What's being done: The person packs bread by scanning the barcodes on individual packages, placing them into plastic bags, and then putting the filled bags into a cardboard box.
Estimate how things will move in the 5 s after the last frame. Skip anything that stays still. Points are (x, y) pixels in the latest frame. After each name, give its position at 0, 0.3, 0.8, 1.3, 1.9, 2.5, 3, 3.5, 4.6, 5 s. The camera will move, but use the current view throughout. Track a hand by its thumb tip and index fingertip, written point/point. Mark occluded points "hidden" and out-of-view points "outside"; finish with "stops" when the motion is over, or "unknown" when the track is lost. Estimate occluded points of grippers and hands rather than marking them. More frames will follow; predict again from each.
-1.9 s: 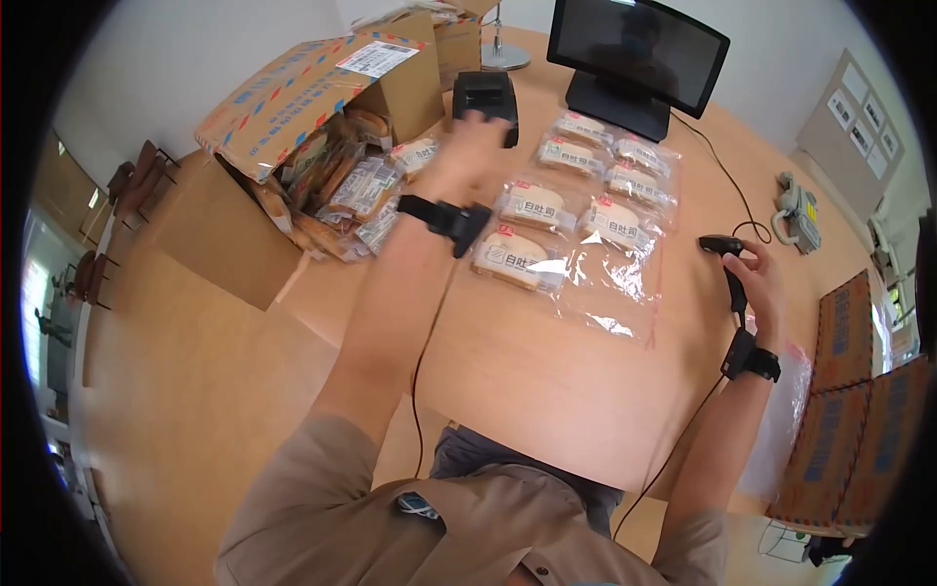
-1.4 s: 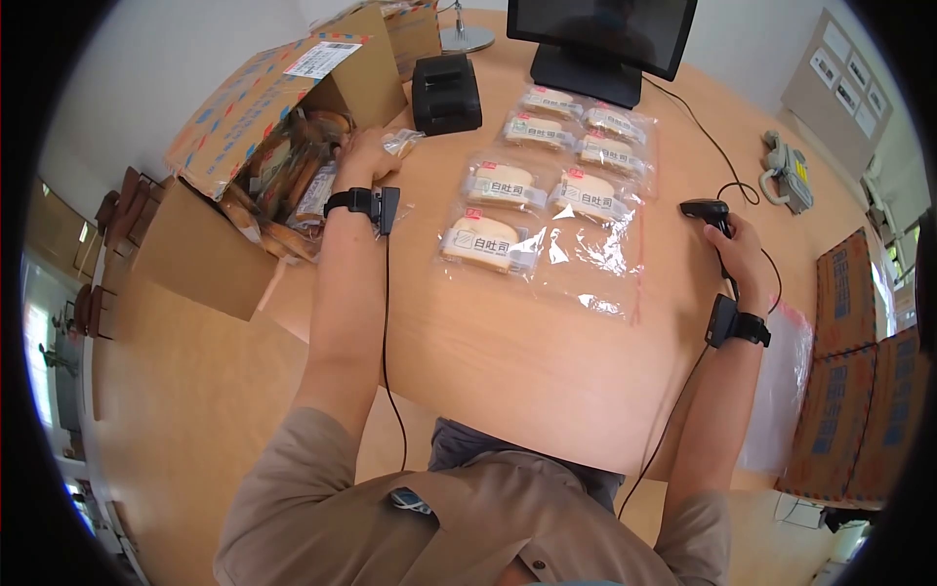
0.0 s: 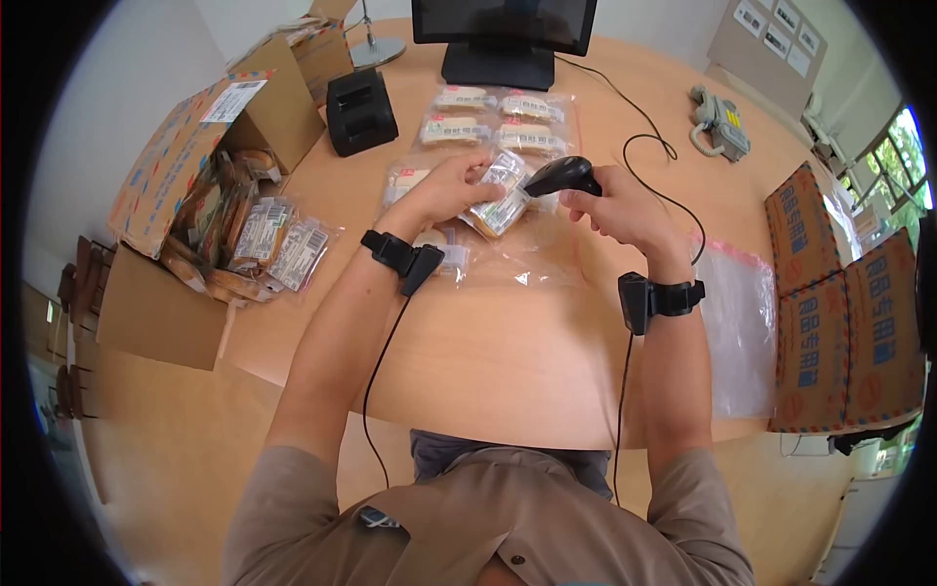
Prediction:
black barcode scanner: (577, 179) (574, 177) (611, 166) (648, 184) stops
clear plastic bag of bread packs: (479, 249) (479, 249) (479, 249) (479, 249) (479, 249) (479, 249) (479, 249) (473, 221) stops
wrapped white toast pack: (498, 193) (496, 195) (500, 194) (506, 182) (559, 211) (562, 197) (586, 147) (630, 206) (558, 241) (534, 252)
left hand: (504, 195)/(505, 173) (503, 194)/(507, 170) (499, 195)/(504, 172) (492, 183)/(499, 162) (528, 199)/(560, 190) (554, 212)/(556, 176) (577, 213)/(559, 206) (541, 250)/(527, 251) (555, 239)/(544, 241) (538, 224)/(520, 163)
right hand: (566, 198)/(578, 210) (565, 195)/(577, 208) (596, 181)/(603, 189) (639, 188)/(650, 188) (582, 144)/(551, 168) (579, 163)/(570, 148) (613, 150)/(603, 152) (648, 177)/(639, 186) (559, 223)/(567, 227) (572, 195)/(581, 208)

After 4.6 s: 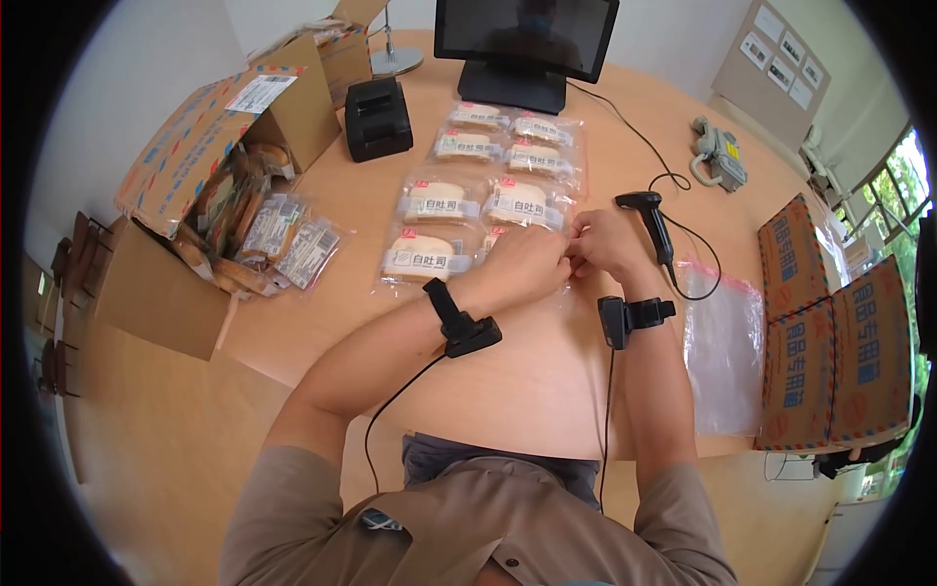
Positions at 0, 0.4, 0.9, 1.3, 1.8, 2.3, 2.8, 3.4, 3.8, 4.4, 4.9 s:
clear plastic bag of bread packs: (477, 234) (480, 239) (480, 239) (483, 237) (484, 236) (494, 231) (516, 128) stops
wrapped white toast pack: (562, 258) (538, 268) (538, 268) (523, 263) (525, 265) (537, 265) (557, 157) (548, 157) stops
left hand: (560, 257)/(549, 258) (545, 242)/(531, 183) (554, 255)/(533, 192) (433, 199)/(408, 190) (440, 209)/(414, 194) (431, 210)/(419, 172) (441, 92)/(443, 65) (505, 131)/(483, 115) (509, 145)/(483, 115) (517, 204)/(521, 134) (506, 264)/(520, 219)
right hand: (563, 242)/(571, 246) (578, 217)/(585, 229) (556, 225)/(580, 233) (547, 240)/(575, 240) (547, 228)/(565, 234) (568, 218)/(572, 220) (589, 125)/(591, 123) (575, 132)/(590, 132) (560, 142)/(576, 132) (723, 309)/(733, 289) (731, 355)/(736, 351)

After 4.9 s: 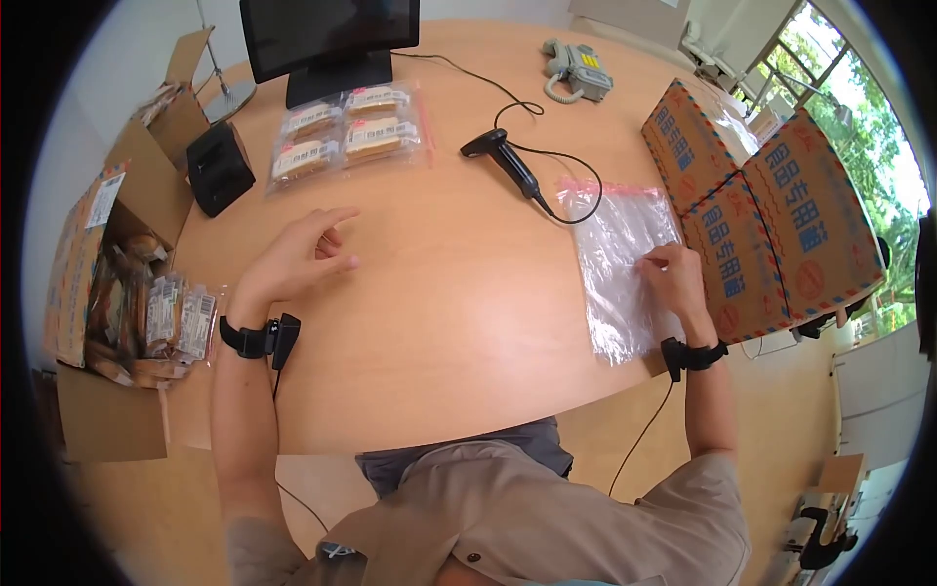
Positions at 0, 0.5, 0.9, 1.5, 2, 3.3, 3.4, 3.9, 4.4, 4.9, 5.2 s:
black barcode scanner: (507, 157) (507, 157) (507, 157) (507, 157) (507, 157) (507, 157) (507, 157) (502, 151) (410, 173) (401, 194) (433, 160)
clear plastic bag with red strip: (622, 271) (552, 198) (352, 272) stops
wrapped white toast pack: (162, 314) (162, 314) (162, 314) (162, 314) (162, 314) (300, 179) (348, 204) (359, 230) (356, 231) stops
left hand: (353, 264)/(355, 213) (357, 293)/(384, 226) (290, 272)/(308, 223) (337, 291)/(340, 239) (289, 272)/(278, 223) (300, 206)/(311, 172) (340, 219)/(359, 189) (356, 266)/(356, 199) (349, 268)/(349, 201) (352, 271)/(348, 205) (345, 248)/(335, 196)
right hand: (644, 265)/(650, 258) (572, 188)/(584, 203) (376, 249)/(394, 254) (381, 205)/(393, 187) (407, 177)/(408, 181) (474, 117)/(478, 121) (503, 121)/(521, 116) (487, 161)/(502, 163) (408, 197)/(428, 198) (401, 218)/(417, 217) (432, 178)/(445, 181)

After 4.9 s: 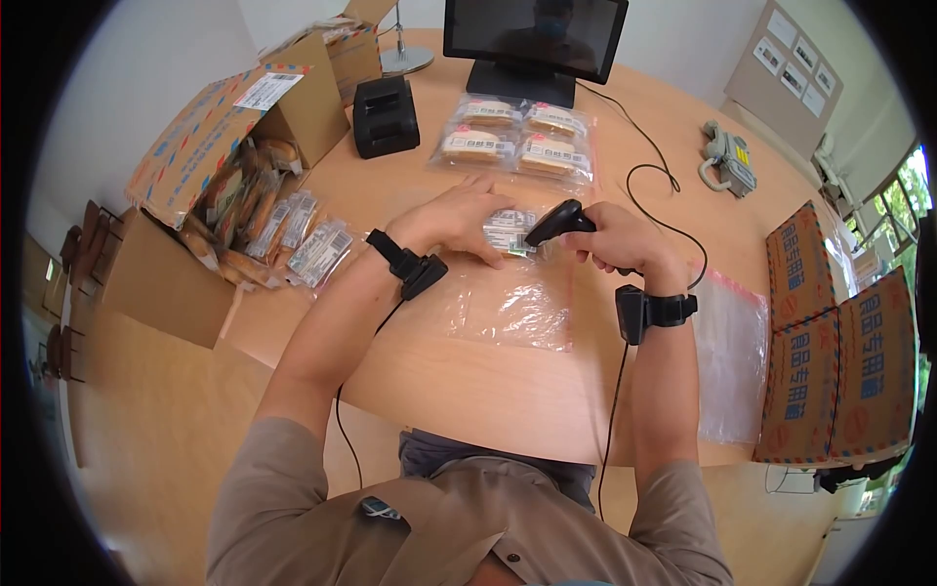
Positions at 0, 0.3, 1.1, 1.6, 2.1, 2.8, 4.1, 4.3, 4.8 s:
black barcode scanner: (574, 221) (608, 203) (650, 213) (654, 224) stops
clear plastic bag with red strip: (480, 278) (480, 278) (480, 278) (480, 278) (480, 278) (476, 266) (485, 261) (485, 261) (483, 251)
wrapped white toast pack: (508, 233) (508, 234) (508, 231) (511, 201) (597, 189) (600, 222) (495, 221) (479, 221) (460, 216)
left hand: (495, 269)/(510, 208) (496, 245)/(500, 194) (489, 238)/(501, 201) (511, 162)/(506, 179) (546, 221)/(551, 209) (551, 260)/(529, 254) (557, 228)/(558, 221) (564, 229)/(569, 224) (565, 239)/(577, 222)
right hand: (566, 242)/(577, 247) (600, 218)/(608, 225) (642, 225)/(655, 216) (584, 171)/(564, 185) (617, 182)/(605, 172) (620, 204)/(610, 201) (570, 220)/(554, 205) (561, 220)/(549, 203) (545, 245)/(534, 235)

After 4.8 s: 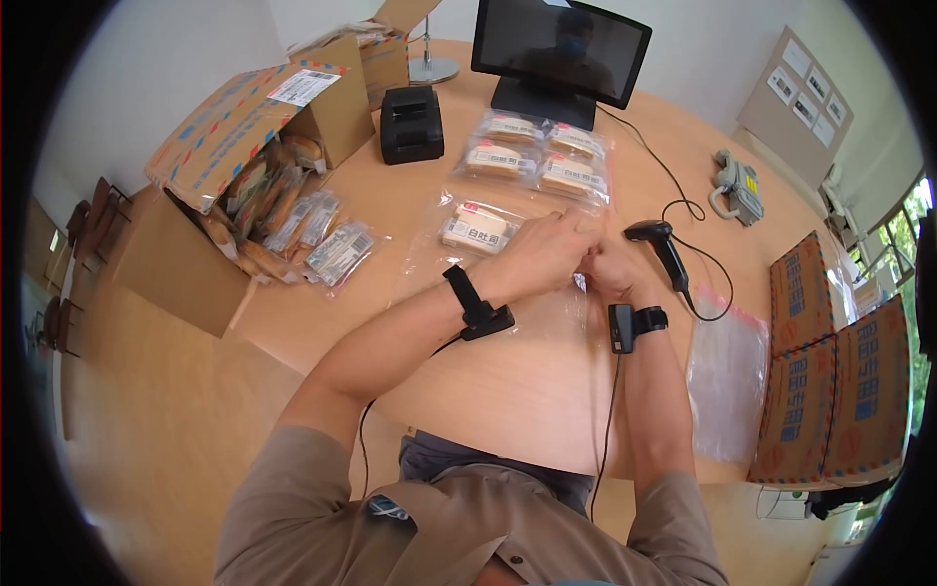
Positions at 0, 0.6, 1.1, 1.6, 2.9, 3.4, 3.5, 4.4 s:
black barcode scanner: (663, 248) (663, 248) (663, 248) (663, 248) hidden (661, 240) (661, 241) (648, 225)
wrapped white toast pack: (480, 229) (473, 230) (465, 220) (463, 218) stops
wrapped white toast pack: (340, 253) (340, 253) (340, 253) (340, 253) hidden (350, 246) (350, 242) (544, 236)
left hand: (582, 257)/(594, 241) (438, 214)/(426, 192) (441, 225)/(437, 181) (439, 229)/(444, 186) (414, 198)/(402, 156) (363, 265)/(344, 215) (356, 269)/(337, 221) (551, 232)/(550, 207)
right hand: (561, 262)/(551, 252) (520, 277)/(518, 270) (514, 270)/(491, 237) (513, 272)/(487, 240) (600, 234)/(591, 237) (662, 240)/(672, 235) (658, 247)/(668, 244) (628, 243)/(635, 249)

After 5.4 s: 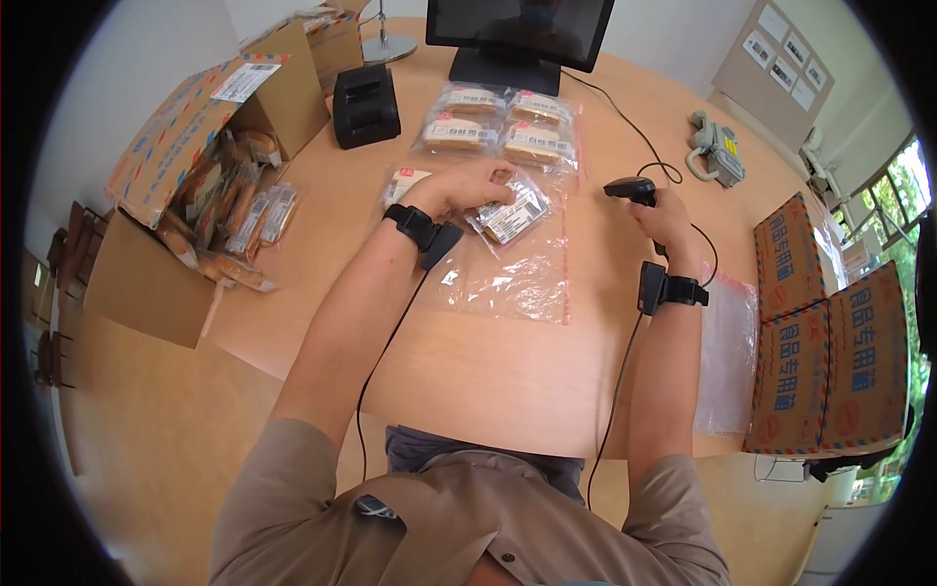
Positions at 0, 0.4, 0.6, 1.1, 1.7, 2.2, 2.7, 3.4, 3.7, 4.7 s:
black barcode scanner: (643, 198) (646, 204) (649, 219) stops
clear plastic bag with red strip: (477, 256) (477, 256) (477, 256) (477, 256) (477, 256) (463, 245) (473, 234) (469, 239) (469, 242) (470, 234)
wrapped white toast pack: (407, 186) (407, 186) (407, 186) (407, 186) (407, 186) (407, 186) (407, 186) (407, 186) (407, 186) (445, 195)
wrapped white toast pack: (508, 208) (515, 200) (533, 164) (551, 197) (586, 177) (608, 194) (592, 210) (493, 200) (486, 204) (503, 201)
left hand: (514, 201)/(517, 179) (511, 187)/(526, 173) (518, 165)/(536, 155) (518, 159)/(548, 150) (583, 163)/(570, 167) (545, 245)/(530, 241) (546, 193)/(526, 199) (553, 220)/(554, 200) (552, 212)/(552, 192) (444, 217)/(459, 167)
right hand: (630, 208)/(640, 209) (632, 215)/(647, 212) (641, 166)/(656, 165) (580, 184)/(568, 173) (607, 165)/(600, 170) (628, 176)/(620, 175) (605, 185)/(604, 194) (551, 198)/(547, 181) (554, 198)/(550, 182) (547, 218)/(554, 215)

